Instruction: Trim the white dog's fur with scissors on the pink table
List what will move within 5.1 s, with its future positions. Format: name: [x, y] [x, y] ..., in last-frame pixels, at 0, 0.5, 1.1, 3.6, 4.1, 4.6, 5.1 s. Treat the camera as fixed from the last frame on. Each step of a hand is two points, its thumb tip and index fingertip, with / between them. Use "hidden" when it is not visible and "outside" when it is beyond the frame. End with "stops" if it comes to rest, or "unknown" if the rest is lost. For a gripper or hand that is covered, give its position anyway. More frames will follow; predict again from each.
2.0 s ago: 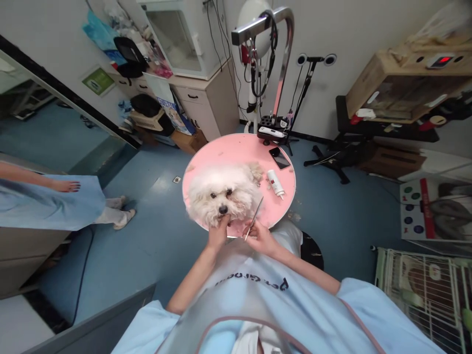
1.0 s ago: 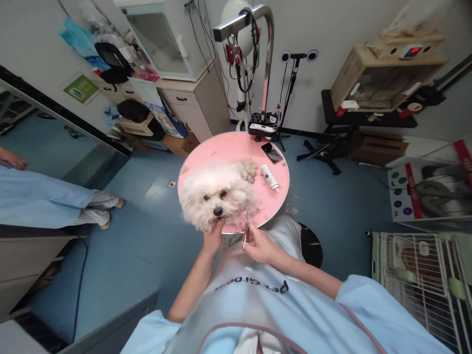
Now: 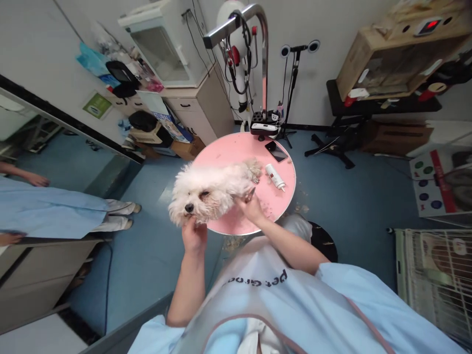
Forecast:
fluffy white dog: [212, 191] [214, 185] [227, 176] [223, 186] [226, 184] [235, 179] [236, 177]
silver grooming scissors: [244, 197] [251, 170] [236, 208] [251, 183] [252, 205] [246, 207] [247, 203]
left hand: [198, 213]/[192, 201] [198, 200]/[194, 191] [215, 190]/[211, 181] [216, 205]/[215, 197] [223, 201]/[224, 198] [231, 191]/[228, 186] unknown
right hand: [240, 200]/[246, 200] [246, 181]/[247, 181] [230, 222]/[232, 213] [256, 202]/[256, 196] [246, 221]/[246, 212] [242, 215]/[241, 210] [244, 209]/[244, 206]

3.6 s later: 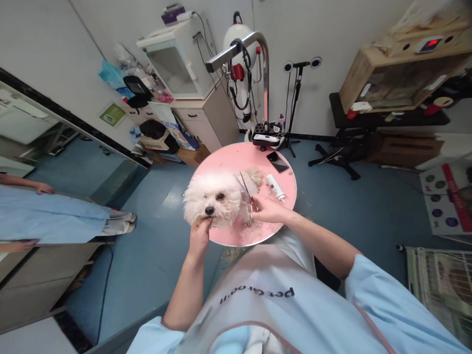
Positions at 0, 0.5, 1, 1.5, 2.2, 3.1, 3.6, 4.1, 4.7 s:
fluffy white dog: [219, 197] [222, 195] [231, 190] [232, 188] [233, 185] [243, 179] [244, 181] [243, 186] [239, 186]
silver grooming scissors: [248, 195] [249, 216] [242, 218] [244, 214] [241, 215] hidden hidden [232, 227] [235, 219]
left hand: [211, 216]/[211, 208] [219, 212]/[220, 208] [226, 203]/[225, 197] unknown
right hand: [252, 214]/[252, 208] [242, 232]/[242, 223] [239, 226]/[238, 221] [241, 220]/[240, 217] [238, 219]/[238, 216] unknown

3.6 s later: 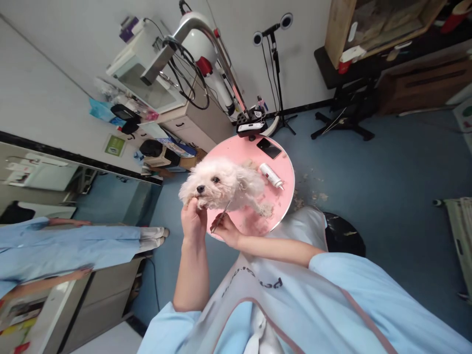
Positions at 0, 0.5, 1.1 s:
left hand: [199, 196]/[197, 190] [197, 199]/[196, 194] [190, 206]/[189, 201]

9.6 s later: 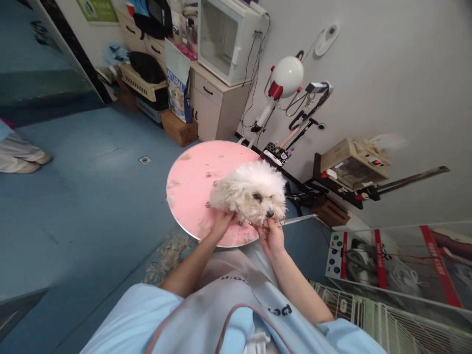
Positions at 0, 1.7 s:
silver grooming scissors: [291, 221] [299, 213]
left hand: [237, 209]/[236, 210] [266, 223]/[267, 219]
right hand: [265, 214]/[265, 214] [275, 208]/[276, 212]

